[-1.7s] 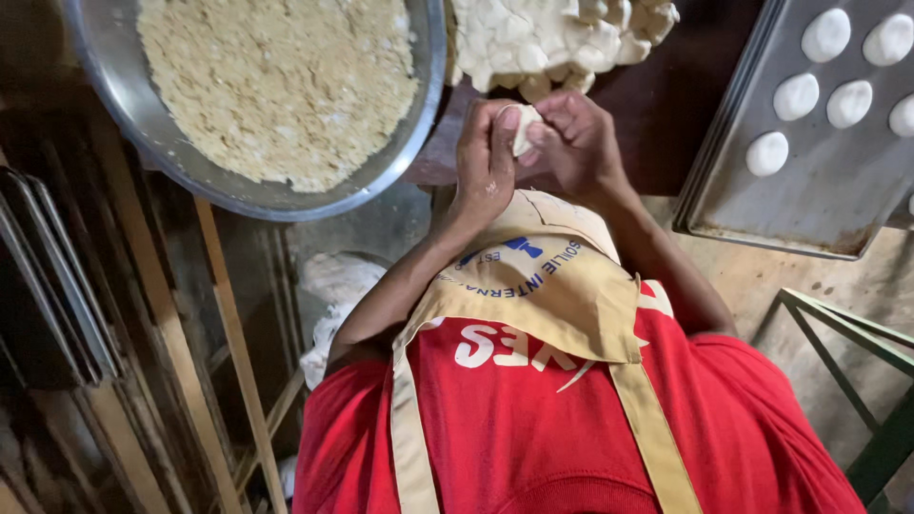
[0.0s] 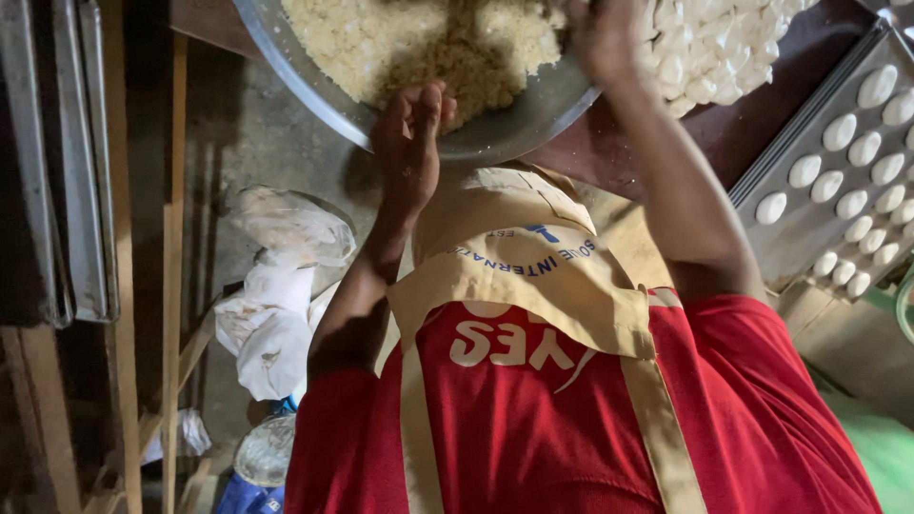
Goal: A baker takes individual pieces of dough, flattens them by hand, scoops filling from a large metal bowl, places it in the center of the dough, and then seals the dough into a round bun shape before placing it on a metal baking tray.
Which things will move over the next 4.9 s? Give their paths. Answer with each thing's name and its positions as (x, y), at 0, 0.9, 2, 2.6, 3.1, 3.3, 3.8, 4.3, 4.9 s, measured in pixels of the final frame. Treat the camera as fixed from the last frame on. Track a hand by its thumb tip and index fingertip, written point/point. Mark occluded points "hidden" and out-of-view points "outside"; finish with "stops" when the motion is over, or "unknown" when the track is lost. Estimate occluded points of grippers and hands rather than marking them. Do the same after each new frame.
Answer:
white dough piece: hidden (564, 31) (633, 104) (622, 125) (714, 216) (752, 236) (773, 252) (654, 178) (663, 177)
left hand: (429, 95)/(441, 92) (482, 106)/(474, 77) (630, 98)/(659, 80) (630, 158)/(664, 92) (720, 230)/(748, 217) (760, 247)/(766, 253) (758, 264)/(788, 233) (647, 183)/(658, 168) (658, 176)/(660, 177)
right hand: outside (559, 29)/(574, 46) (641, 123)/(663, 75) (629, 131)/(625, 96) (704, 232)/(719, 203) (740, 245)/(754, 237) (780, 257)/(783, 248) (669, 179)/(672, 180) (643, 201)/(670, 179)

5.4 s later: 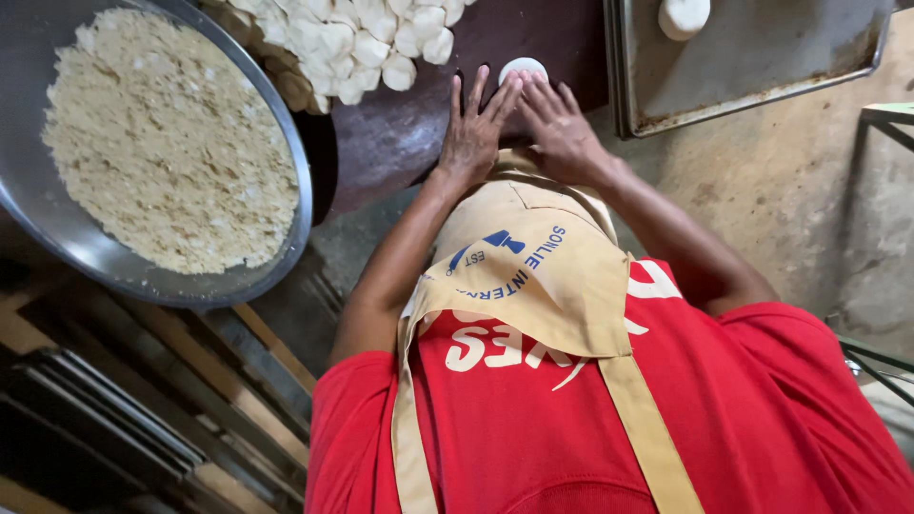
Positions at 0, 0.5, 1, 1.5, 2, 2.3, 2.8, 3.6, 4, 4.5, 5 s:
white dough piece: (523, 76) (519, 117) (691, 72) stops
white dough piece: hidden hidden hidden hidden hidden hidden (444, 120) (274, 209) (255, 132) (233, 41) (222, 175)
left hand: (495, 128)/(519, 82) (404, 131)/(411, 124) (498, 118)/(499, 110) (478, 170)/(480, 163) (389, 148)/(395, 138) (370, 127)/(382, 121) (432, 124)/(439, 109) (263, 208)/(280, 195) (192, 289)/(213, 259) (218, 258)/(233, 244) (188, 216)/(200, 182)
right hand: (520, 144)/(512, 88) (536, 121)/(541, 118) (636, 132)/(643, 136) (612, 147)/(649, 84) (540, 51)/(526, 44) (339, 53)/(330, 17) (455, 112)/(435, 86) (255, 206)/(251, 204) (282, 30)/(284, 28) (233, 37)/(236, 26) (257, 158)/(225, 151)

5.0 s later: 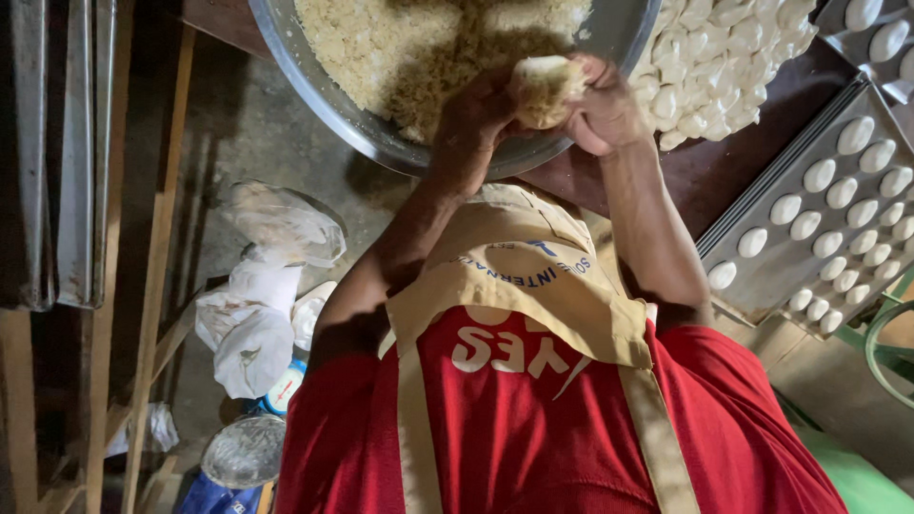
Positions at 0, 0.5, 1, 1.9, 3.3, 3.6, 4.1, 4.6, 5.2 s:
white dough piece: (547, 89) (542, 122) (536, 109) (726, 280) (647, 199) (662, 203) (652, 194) (636, 197) (783, 263)
left hand: (525, 99)/(532, 75) (532, 119)/(531, 99) (532, 103)/(535, 87) (718, 292)/(732, 276) (634, 198)/(656, 189) (652, 198)/(653, 198) (611, 218)/(644, 196) (606, 180)/(617, 168) (658, 204)/(651, 198)
right hand: (554, 97)/(555, 71) (576, 111)/(555, 130) (544, 123)/(549, 79) (714, 283)/(728, 266) (654, 200)/(656, 202) (651, 224)/(668, 206) (608, 234)/(640, 197) (645, 200)/(650, 199) (721, 252)/(724, 258)

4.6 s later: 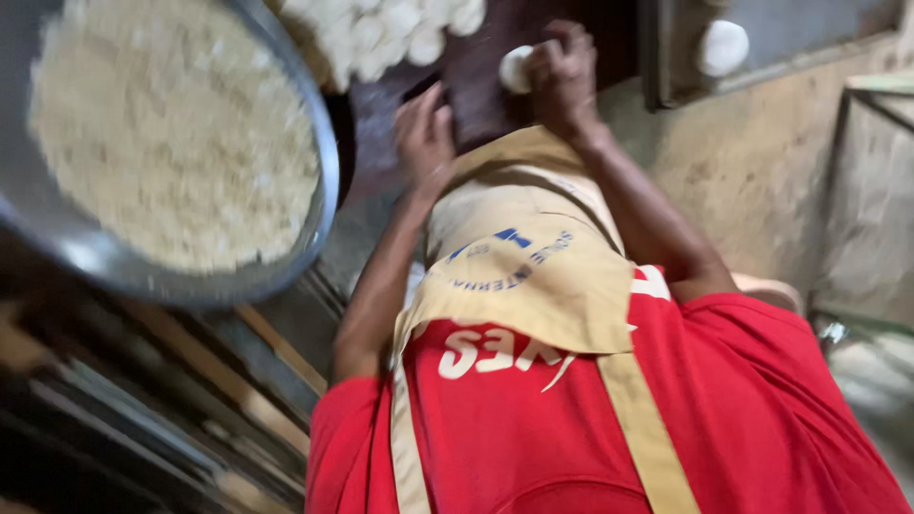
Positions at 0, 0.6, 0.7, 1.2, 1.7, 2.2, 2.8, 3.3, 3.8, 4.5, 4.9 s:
white dough piece: (518, 69) outside stops
white dough piece: hidden hidden hidden hidden hidden outside (454, 83) (333, 191) (294, 191) (231, 190) (265, 189)
left hand: (442, 109)/(442, 87) (504, 80)/(501, 75) (516, 81)/(513, 76) (494, 116)/(491, 114) (419, 138)/(420, 127) (374, 109)/(370, 72) (427, 88)/(425, 83) (304, 189)/(318, 182) (157, 329)/(192, 277) (230, 222)/(227, 182) (209, 203)/(168, 170)
right hand: (534, 58)/(534, 55) (694, 6)/(707, 8) (697, 18)/(698, 32) (696, 34)/outside outside outside (448, 94)/(433, 68) (330, 205)/(352, 211) (350, 60)/(334, 32) (235, 190)/(236, 196) (267, 199)/(281, 198)

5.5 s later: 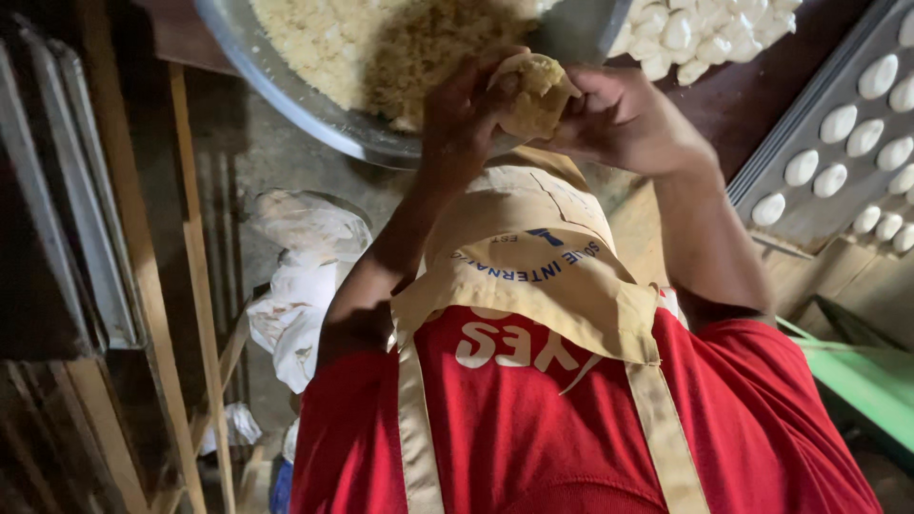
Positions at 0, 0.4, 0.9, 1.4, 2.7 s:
white dough piece: (533, 94) (607, 129) (740, 185) (771, 200) (701, 152)
left hand: (516, 78)/(523, 53) (597, 125)/(617, 95) (723, 207)/(761, 146) (768, 206)/(786, 186) (682, 159)/(697, 149)
right hand: (545, 126)/(531, 108) (610, 134)/(609, 91) (747, 188)/(744, 159) (755, 205)/(772, 186) (695, 152)/(698, 156)

